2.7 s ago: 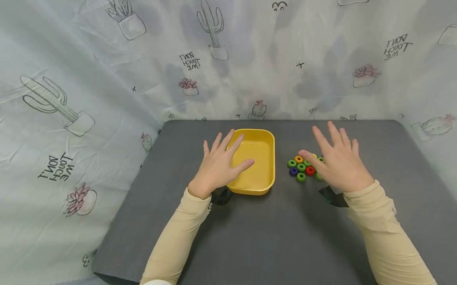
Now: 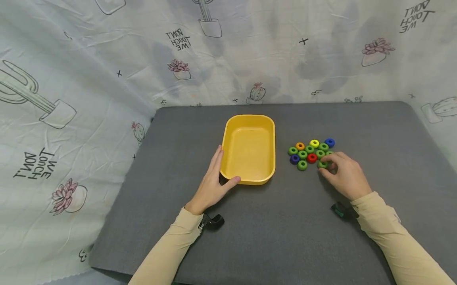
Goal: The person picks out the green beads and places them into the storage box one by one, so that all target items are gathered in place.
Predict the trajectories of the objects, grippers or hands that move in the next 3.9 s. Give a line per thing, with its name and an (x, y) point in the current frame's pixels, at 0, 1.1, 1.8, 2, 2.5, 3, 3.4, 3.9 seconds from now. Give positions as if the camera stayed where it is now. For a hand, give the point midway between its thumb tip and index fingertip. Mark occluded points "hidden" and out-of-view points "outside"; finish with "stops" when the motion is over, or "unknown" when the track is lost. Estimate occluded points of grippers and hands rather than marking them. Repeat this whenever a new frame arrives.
green ring bead: (322, 164) (321, 164) (296, 142) (282, 136) (251, 126) (238, 127) (236, 140) (235, 138)
right hand: (320, 167) (320, 166) (295, 144) (279, 139) (248, 128) (235, 127) (234, 133) (232, 138)

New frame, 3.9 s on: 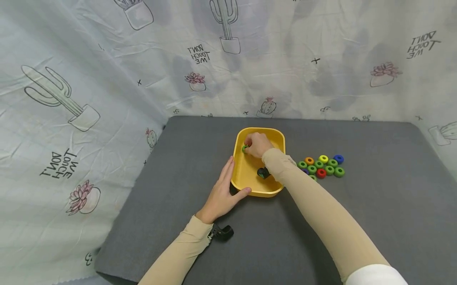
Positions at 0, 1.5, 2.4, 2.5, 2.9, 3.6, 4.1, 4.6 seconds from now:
right hand: (242, 148) (243, 143) (247, 137) (248, 137) (261, 140) (297, 153) (310, 166) (313, 174)

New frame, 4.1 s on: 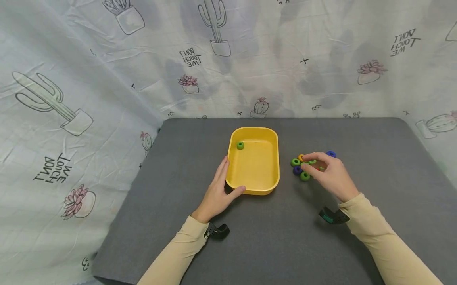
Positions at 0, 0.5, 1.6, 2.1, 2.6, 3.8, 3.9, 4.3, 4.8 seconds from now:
green ring bead: (305, 177) (305, 177) (306, 177) (304, 181) (303, 182) (301, 181) (300, 180) (295, 167) (269, 150)
right hand: (301, 164) (304, 172) (302, 178) (303, 183) (303, 184) (298, 183) (297, 182) (291, 169) (267, 151)

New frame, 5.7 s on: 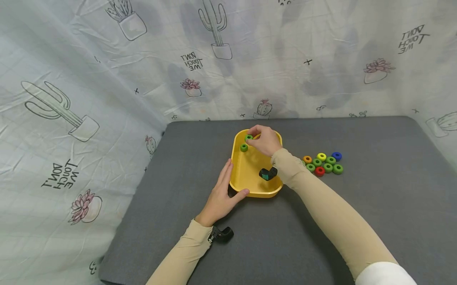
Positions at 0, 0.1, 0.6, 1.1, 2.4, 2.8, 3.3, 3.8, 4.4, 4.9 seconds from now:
right hand: (246, 138) (246, 139) (248, 144) (248, 146) (247, 136) (247, 139) (254, 142) (273, 151) (292, 156) (300, 158)

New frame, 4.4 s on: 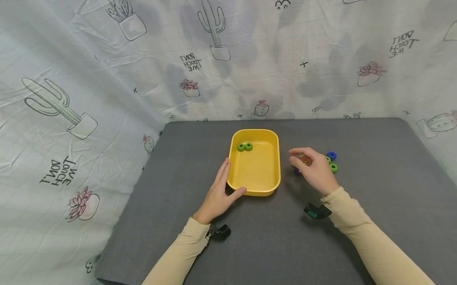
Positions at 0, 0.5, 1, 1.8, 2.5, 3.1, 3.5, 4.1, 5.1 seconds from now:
green ring bead: (305, 167) (305, 167) (305, 167) (306, 167) (305, 171) (305, 172) (305, 174) (304, 170) (285, 155)
right hand: (288, 155) (297, 157) (302, 160) (303, 167) (302, 172) (303, 175) (302, 176) (301, 173) (281, 156)

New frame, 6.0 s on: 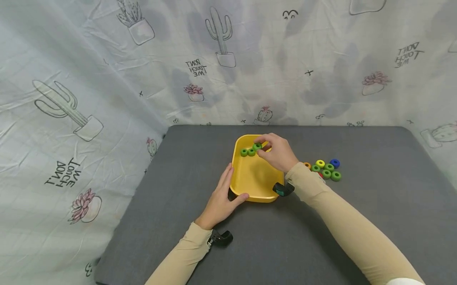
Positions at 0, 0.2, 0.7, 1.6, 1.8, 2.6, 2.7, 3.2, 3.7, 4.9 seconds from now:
green ring bead: (257, 147) (253, 146) (247, 150) (243, 157) stops
right hand: (254, 147) (250, 147) (243, 151) (241, 156) (241, 156) (248, 145) (249, 146) (264, 154) (288, 153) (299, 167)

